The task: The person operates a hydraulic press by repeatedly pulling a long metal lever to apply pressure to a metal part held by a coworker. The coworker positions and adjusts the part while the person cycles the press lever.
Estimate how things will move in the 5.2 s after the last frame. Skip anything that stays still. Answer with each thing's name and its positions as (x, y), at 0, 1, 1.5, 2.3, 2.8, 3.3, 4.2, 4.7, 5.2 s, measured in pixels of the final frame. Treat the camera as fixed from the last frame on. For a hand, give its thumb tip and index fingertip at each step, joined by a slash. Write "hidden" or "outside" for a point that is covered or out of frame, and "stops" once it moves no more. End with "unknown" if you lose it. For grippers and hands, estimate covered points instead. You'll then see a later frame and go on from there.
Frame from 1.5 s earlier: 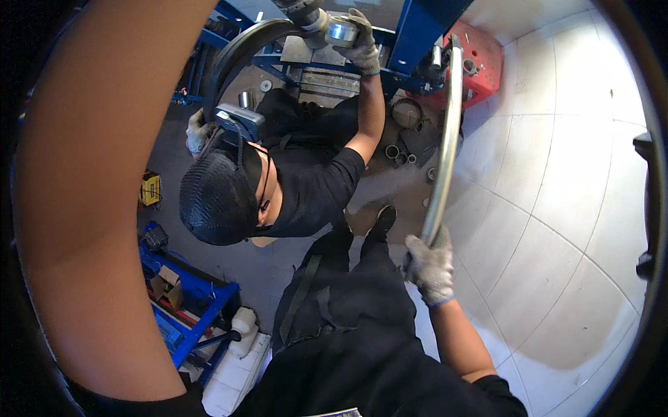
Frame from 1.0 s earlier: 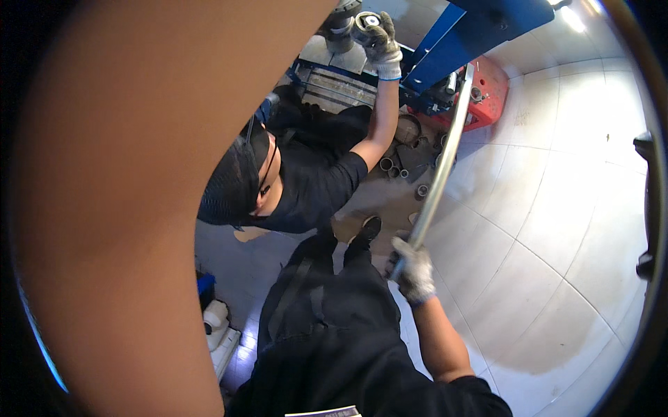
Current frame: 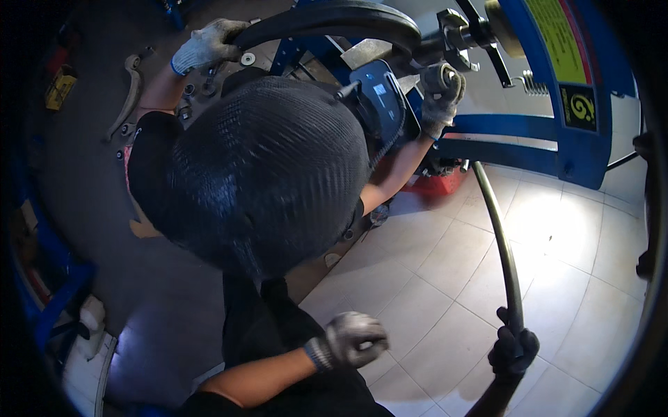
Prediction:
long metal lever bar: (504, 248) (504, 250) (482, 248) (478, 252) (481, 260) (480, 276) (478, 270) (482, 267) (479, 263)
left hand: (384, 350)/(385, 346) (315, 334)/(314, 333) (309, 333)/(308, 332) (300, 324)/(297, 322) (234, 315)/(226, 310) (177, 346)/(179, 348) (198, 341)/(195, 336) (189, 308)/(186, 303) (184, 287)/(187, 288)
right hand: (501, 331)/(485, 310) (501, 330)/(497, 312) (460, 336)/(466, 316) (454, 333)/(458, 312) (444, 317)/(447, 309) (448, 309)/(447, 299) (444, 300)/(437, 293) (450, 299)/(441, 294) (453, 300)/(446, 291)

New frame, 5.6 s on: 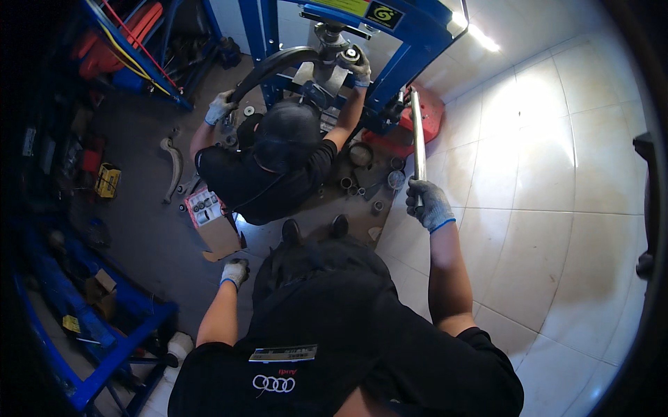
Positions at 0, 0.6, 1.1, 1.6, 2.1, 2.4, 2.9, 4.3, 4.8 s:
long metal lever bar: (420, 144) (422, 145) (395, 148) (421, 141) (418, 146) (402, 150) (397, 149) (392, 150) (402, 155)
left hand: (246, 260)/(248, 263) (260, 256)/(260, 261) (255, 292)/(251, 293) (250, 287)/(249, 287) (255, 275)/(256, 276) (258, 278)/(256, 279) (247, 284)/(247, 285) (250, 273)/(249, 273) (251, 257)/(250, 257)
right hand: (412, 181)/(412, 183) (405, 184)/(406, 184) (370, 213)/(381, 213) (417, 172)/(406, 175) (399, 185)/(401, 186) (381, 210)/(392, 203) (367, 200)/(371, 210) (359, 213)/(366, 219) (381, 216)/(382, 219)

